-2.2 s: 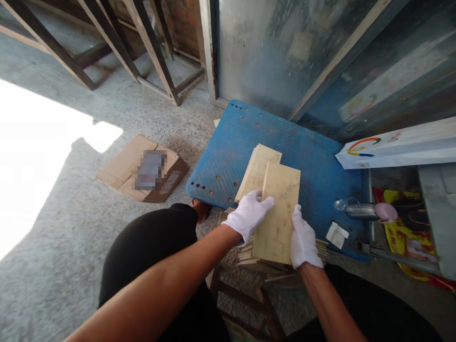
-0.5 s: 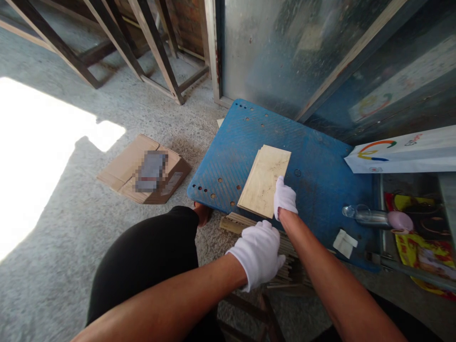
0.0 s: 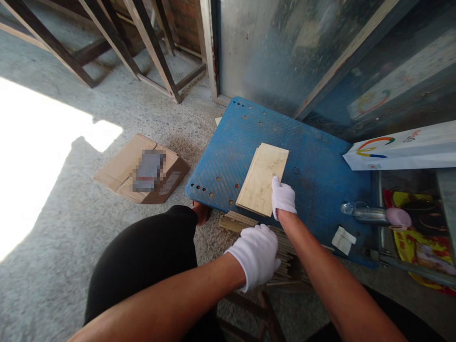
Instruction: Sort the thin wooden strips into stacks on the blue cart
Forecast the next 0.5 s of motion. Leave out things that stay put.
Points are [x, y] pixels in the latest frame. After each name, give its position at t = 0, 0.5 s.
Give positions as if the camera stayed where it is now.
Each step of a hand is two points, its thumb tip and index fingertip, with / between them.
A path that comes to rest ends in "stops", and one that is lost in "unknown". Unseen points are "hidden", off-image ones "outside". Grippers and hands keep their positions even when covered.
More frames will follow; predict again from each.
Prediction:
left hand: [281, 262]/[270, 241] [270, 273]/[263, 258]

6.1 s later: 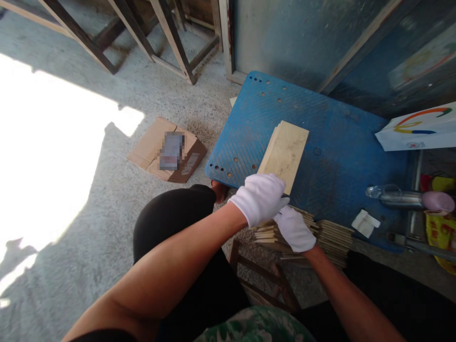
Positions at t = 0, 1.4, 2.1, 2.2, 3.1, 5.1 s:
thin pale wooden board: hidden [298, 200] [305, 159] [300, 158] [280, 155] [283, 156]
left hand: [288, 201]/[275, 193] [302, 180]/[294, 192] [296, 178]/[289, 172] [294, 188]/[286, 180] [274, 230]/[275, 222] [298, 235]/[294, 225]

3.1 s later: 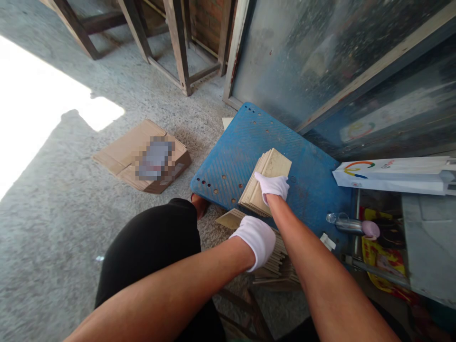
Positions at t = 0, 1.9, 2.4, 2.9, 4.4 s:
left hand: [263, 254]/[263, 245] [279, 258]/[275, 247] unknown
right hand: [257, 173]/[288, 180] [247, 238]/[251, 222] [235, 242]/[240, 244] [265, 235]/[266, 238] [258, 235]/[280, 213]

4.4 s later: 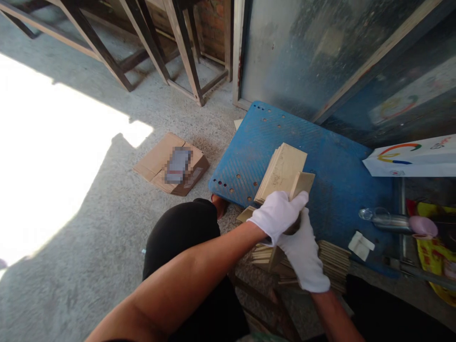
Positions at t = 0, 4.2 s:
thin pale wooden board: [291, 217] [286, 173]
right hand: [272, 229]/[295, 207] [271, 221]/[274, 218]

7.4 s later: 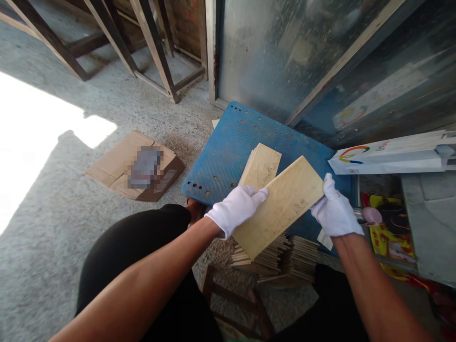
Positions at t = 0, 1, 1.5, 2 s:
thin pale wooden board: [278, 207] [273, 187] [271, 178] [268, 174]
right hand: [327, 176]/[316, 178] [311, 197]/[299, 203] [321, 203]/[305, 210] [326, 202]/[308, 209]

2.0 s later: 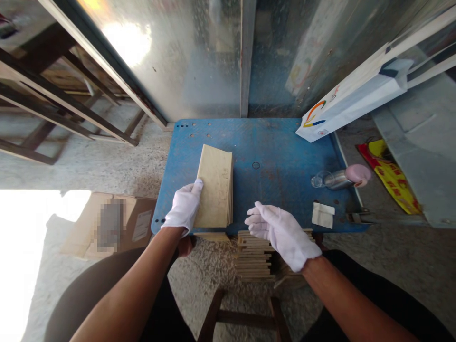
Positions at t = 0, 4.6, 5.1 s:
right hand: [257, 202]/[252, 213] [223, 240]/[229, 235] [213, 243]/[219, 244]

